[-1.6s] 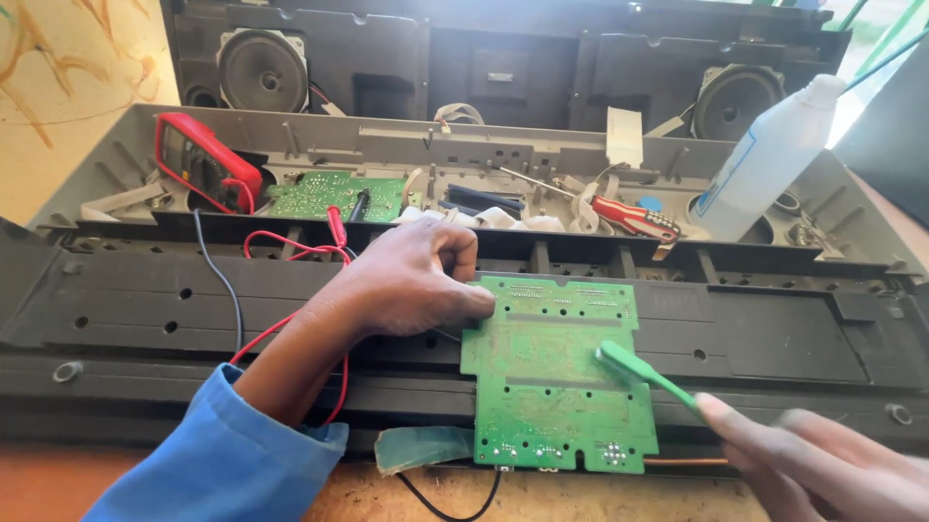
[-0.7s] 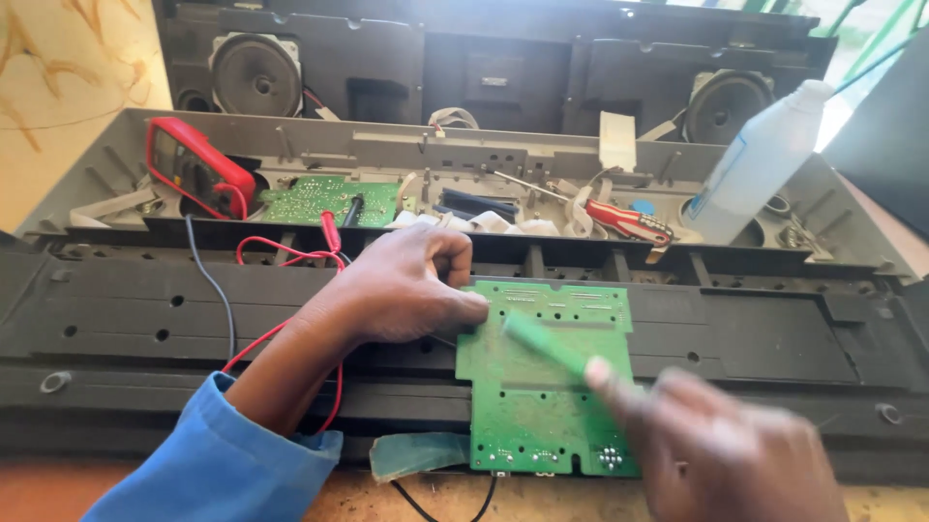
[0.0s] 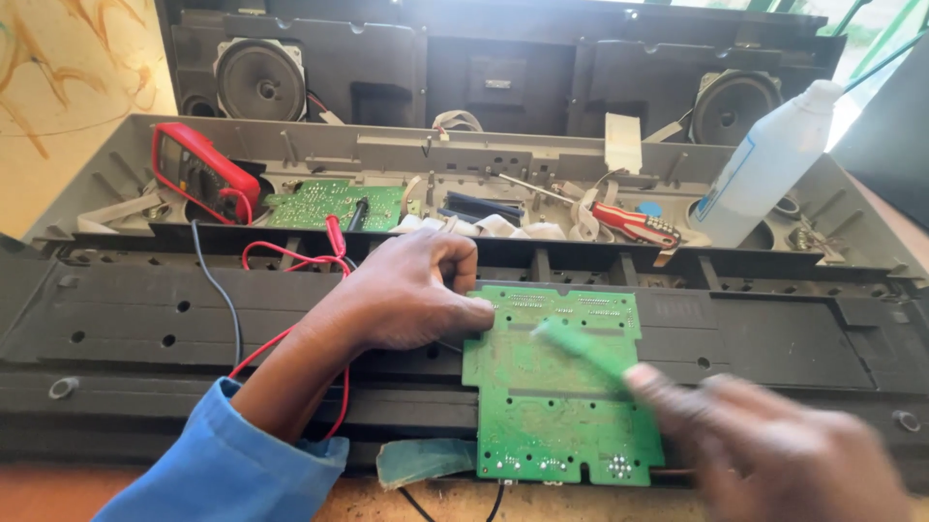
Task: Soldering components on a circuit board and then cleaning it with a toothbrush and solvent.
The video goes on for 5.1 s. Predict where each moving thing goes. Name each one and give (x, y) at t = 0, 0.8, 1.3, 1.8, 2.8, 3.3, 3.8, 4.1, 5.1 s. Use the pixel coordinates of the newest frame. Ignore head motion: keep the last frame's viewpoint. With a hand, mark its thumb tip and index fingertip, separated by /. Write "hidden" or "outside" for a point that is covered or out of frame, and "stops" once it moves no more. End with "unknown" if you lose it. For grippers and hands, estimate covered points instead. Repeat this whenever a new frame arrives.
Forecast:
green circuit board: (560, 384) (565, 378) (565, 386) (563, 381) (589, 374) (636, 381) (651, 381) (648, 365) (667, 383)
green toothbrush: (617, 367) (668, 388) (635, 472) (641, 398) (653, 253) (736, 219) (733, 211) (746, 202) (783, 219)
left hand: (482, 316)/(450, 299) (488, 312)/(455, 292) (487, 313)/(454, 295) (486, 317)/(455, 299) (523, 273)/(484, 287) (529, 278)/(507, 289) (538, 287)/(512, 299) (539, 279)/(519, 291) (594, 431)/(609, 299)
right hand: (678, 422)/(638, 370) (734, 407)/(694, 354) (736, 474)/(671, 421) unknown

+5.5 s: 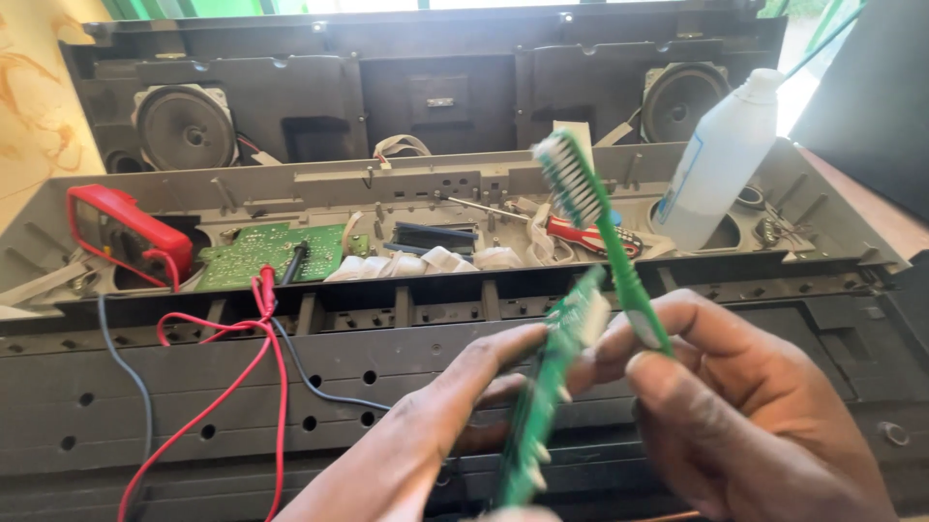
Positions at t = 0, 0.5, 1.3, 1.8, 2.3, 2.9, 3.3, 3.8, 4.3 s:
green circuit board: (549, 394) (535, 393) (548, 366) (549, 377) (539, 386) (534, 390) (525, 397) (544, 391) (542, 383)
green toothbrush: (630, 290) (729, 216) (646, 248) (671, 217) (741, 156) (807, 96) (765, 134) (671, 306) (644, 303)
translucent plastic solvent bottle: (717, 162) (717, 162) (717, 162) (717, 162) (717, 162) (711, 168) (695, 163) (683, 245) (665, 234)
left hand: (522, 490)/(548, 329) (421, 383)/(462, 329) (487, 365)/(447, 265) (492, 362)/(461, 297) (439, 343)/(470, 292) (455, 347)/(468, 283) (516, 502)/(461, 245) outside/(474, 271) (525, 510)/(469, 266)
right hand: (644, 353)/(606, 361) (699, 278)/(681, 278) (613, 310)/(633, 302) (673, 250)/(668, 266) (758, 152)/(837, 179) (688, 179)/(765, 152) (680, 206)/(748, 143) (667, 289)/(680, 268) (658, 290)/(651, 264)

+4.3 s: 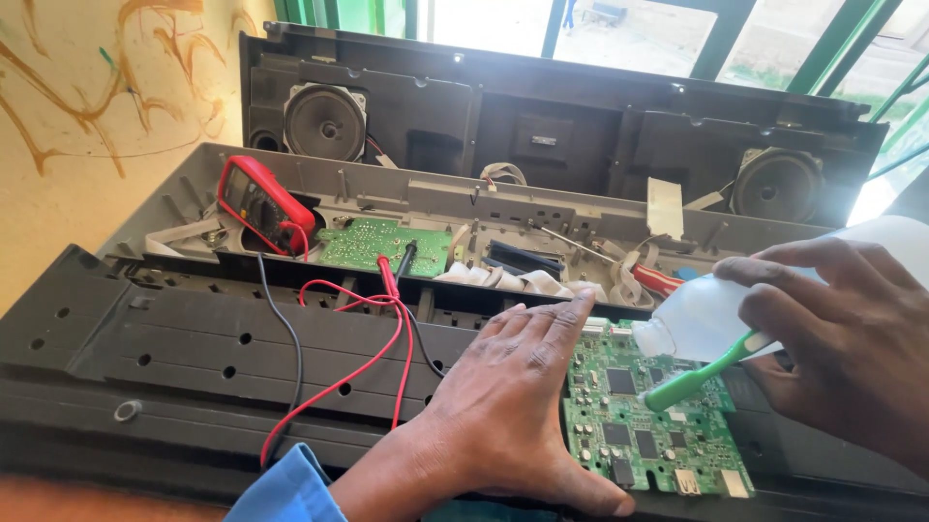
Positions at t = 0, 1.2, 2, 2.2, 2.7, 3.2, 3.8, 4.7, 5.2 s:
green toothbrush: (733, 355) (695, 308) (721, 298) (746, 301) (778, 316) (817, 350) (893, 418) (855, 457) (773, 429)
translucent plastic solvent bottle: (777, 297) (722, 275) (745, 279) (772, 283) (808, 303) (833, 338) (872, 392) (835, 413) (782, 384)
left hand: (625, 509)/(588, 289) (625, 507)/(571, 277) (626, 509)/(565, 271) (627, 511)/(567, 271) (627, 510)/(572, 275) stops
right hand: (746, 346)/(750, 321) (706, 319)/(722, 290) (726, 313)/(746, 284) (764, 321)/(776, 290) (796, 333)/(809, 302) (821, 362)/(845, 339) (836, 427)/(915, 402) (780, 445)/(877, 431) (757, 416)/(796, 403)

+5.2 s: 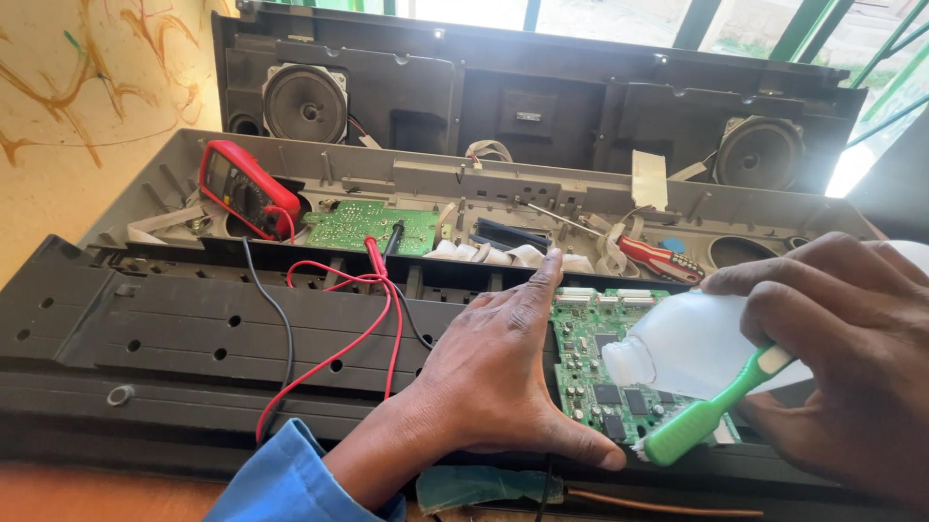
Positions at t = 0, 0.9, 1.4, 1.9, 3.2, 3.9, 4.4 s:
green toothbrush: (749, 380) (739, 305) (773, 330) (810, 325) outside (797, 259) (692, 318)
translucent plastic solvent bottle: (755, 334) (773, 289) (792, 306) (809, 314) (839, 194) (808, 216) (808, 216)
left hand: (617, 464)/(556, 250) (620, 466)/(553, 249) (621, 467)/(555, 250) (621, 468)/(557, 247) (625, 474)/(578, 254) (623, 473)/(574, 258) (622, 467)/(569, 254)
right hand: (735, 370)/(770, 354) (757, 318)/(766, 289) (763, 343)/(798, 313) (767, 346)/(831, 317) (800, 197)/(908, 205) (843, 184)/(900, 214) (729, 326)/(710, 315)

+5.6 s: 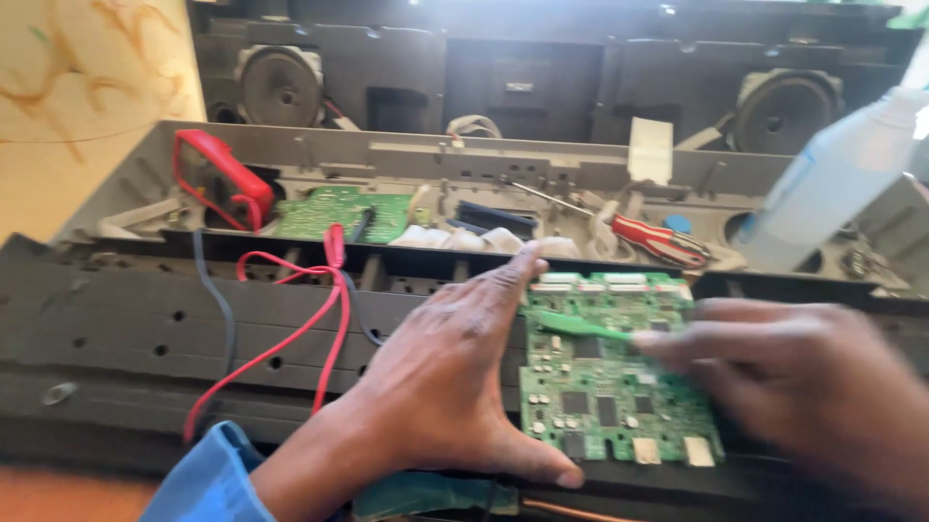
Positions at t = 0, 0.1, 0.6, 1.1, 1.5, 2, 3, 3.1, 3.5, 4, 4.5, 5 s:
green circuit board: (618, 367) (613, 367) (620, 368) (618, 364) (617, 365) (614, 364) (629, 349) (631, 351) (628, 352) (627, 361) stops
green toothbrush: (627, 336) (626, 344) (719, 347) (640, 374) (660, 381) (626, 398) (739, 415) (719, 426) (757, 380) (718, 398) (767, 415) (738, 399)
left hand: (571, 484)/(535, 254) (569, 486)/(533, 255) (571, 485)/(535, 253) (571, 483)/(534, 252) (574, 482)/(536, 253) (575, 486)/(541, 253) (575, 444)/(538, 257) (574, 443)/(539, 258) (567, 444)/(542, 261) (564, 448)/(546, 266) (558, 450)/(544, 266) (554, 448)/(549, 266)
right hand: (690, 357)/(644, 345) (683, 370)/(638, 356) (750, 370)/(705, 357) (694, 393)/(645, 384) (713, 404)/(654, 382) (702, 413)/(644, 397) (816, 440)/(766, 418) (796, 449)/(744, 425) (814, 405)/(761, 380) (781, 402)/(764, 404) (851, 423)/(804, 398) (796, 407)/(761, 390)

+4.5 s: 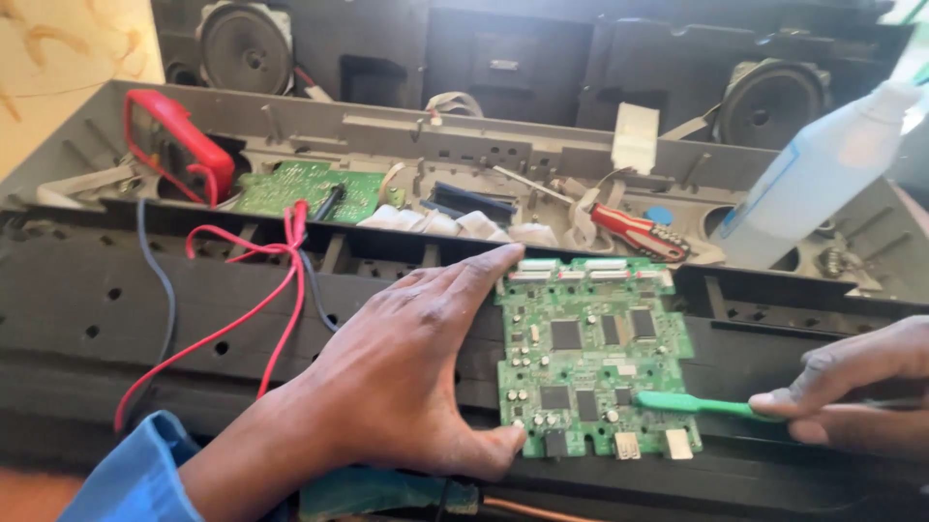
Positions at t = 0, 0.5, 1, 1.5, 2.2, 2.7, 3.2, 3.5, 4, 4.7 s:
green toothbrush: (740, 409) (713, 393) (711, 322) (743, 310) (678, 302) (627, 263) (620, 261) (599, 262) (738, 285) (719, 274)
left hand: (524, 440)/(520, 248) (520, 439)/(526, 249) (517, 437)/(521, 247) (519, 435)/(522, 247) (516, 439)/(517, 250) (518, 435)/(518, 245) (520, 436)/(516, 227) (517, 438)/(513, 225) (519, 436)/(513, 240) (517, 435)/(515, 242)
right hand: (823, 419)/(779, 393) (770, 402)/(737, 384) (765, 355)/(744, 324) (772, 338)/(751, 310) (719, 331)/(698, 307) (679, 294)/(651, 277) (651, 279)/(628, 264) (633, 283)/(612, 271) (776, 312)/(750, 280) (753, 301)/(741, 275)

